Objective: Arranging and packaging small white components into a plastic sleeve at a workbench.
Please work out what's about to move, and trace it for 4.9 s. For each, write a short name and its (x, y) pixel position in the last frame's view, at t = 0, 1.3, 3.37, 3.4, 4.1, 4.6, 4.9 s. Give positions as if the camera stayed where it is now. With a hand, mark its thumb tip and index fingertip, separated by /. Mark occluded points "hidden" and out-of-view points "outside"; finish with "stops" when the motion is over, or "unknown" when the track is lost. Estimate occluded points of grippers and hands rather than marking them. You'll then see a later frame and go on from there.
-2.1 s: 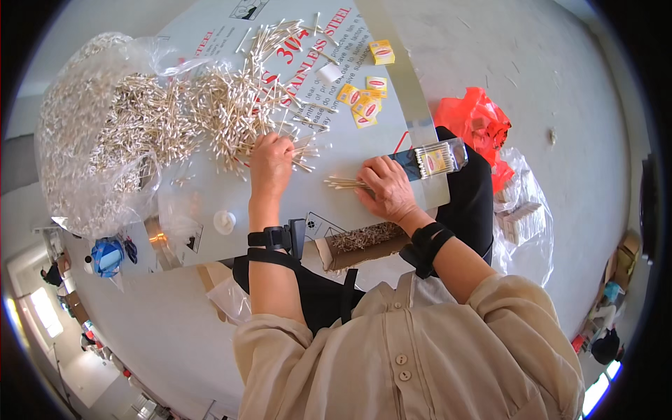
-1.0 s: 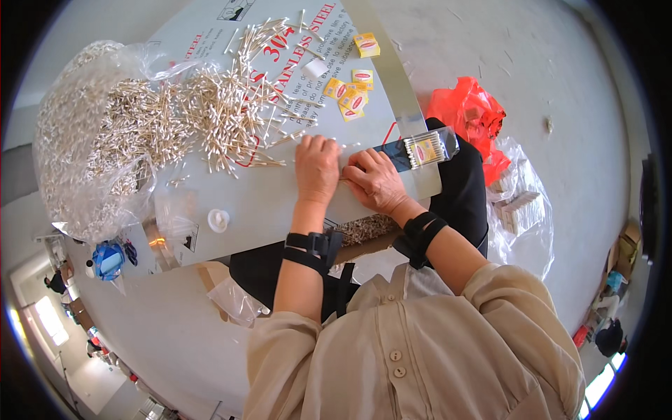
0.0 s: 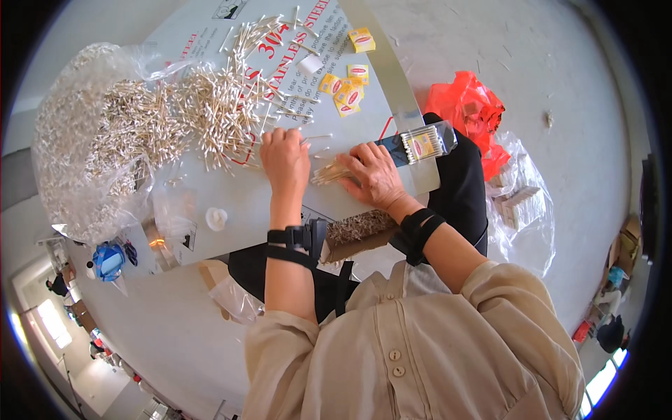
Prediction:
bunch of cotton swabs: (334, 171) (338, 155) (352, 155) (353, 155) (348, 158) (357, 161) (358, 160)
left hand: (305, 143)/(301, 142) (360, 166)/(325, 137) (362, 180)/(336, 140) (362, 182)/(338, 143) (344, 165)/(322, 142) (335, 153)/(324, 127) (318, 163)/(307, 138)
right hand: (346, 182)/(341, 157) (347, 138)/(349, 136) (378, 139)/(368, 130) (379, 139)/(369, 130) (376, 136)/(365, 125) (379, 139)/(366, 125) (399, 129)/(384, 116)

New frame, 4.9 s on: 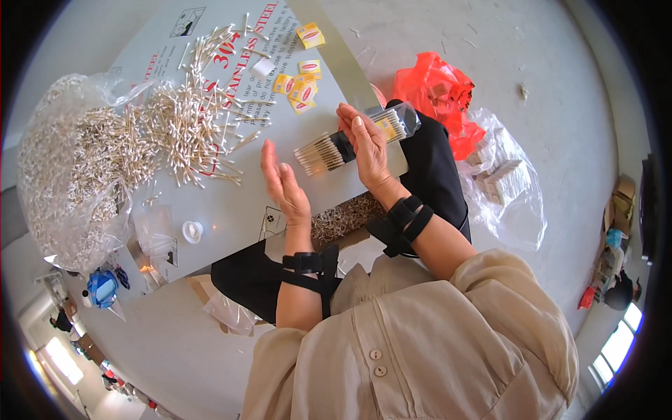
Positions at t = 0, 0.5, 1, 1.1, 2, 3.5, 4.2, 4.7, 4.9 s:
bunch of cotton swabs: (319, 155) (324, 153) (324, 154) (323, 153) (323, 153) (321, 156) (328, 151) (334, 152) (340, 149)
right hand: (357, 117)/(342, 107) (349, 137)/(344, 128) (347, 158)/(346, 158) (347, 159)/(345, 158) (345, 159)/(342, 154) (335, 151)/(328, 133) (344, 159)/(330, 133) (346, 133)/(337, 118) (354, 131)/(344, 116)

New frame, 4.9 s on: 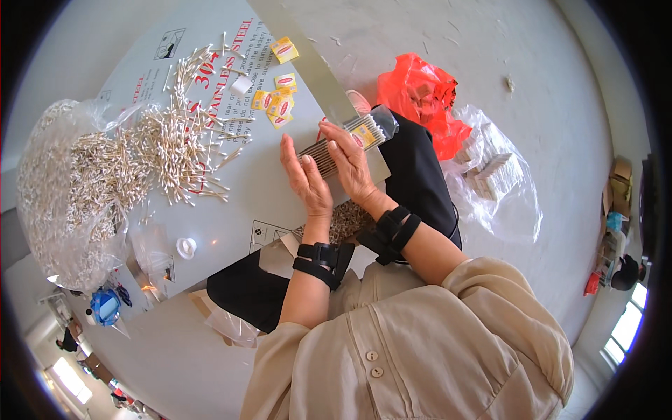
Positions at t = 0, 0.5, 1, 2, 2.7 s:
bunch of cotton swabs: (319, 160) (323, 158) (324, 156) (330, 150) (359, 136)
right hand: (331, 141)/(321, 127) (350, 166)/(327, 138) (348, 156)/(336, 130) (377, 111)/(376, 93) (380, 111)/(371, 103)

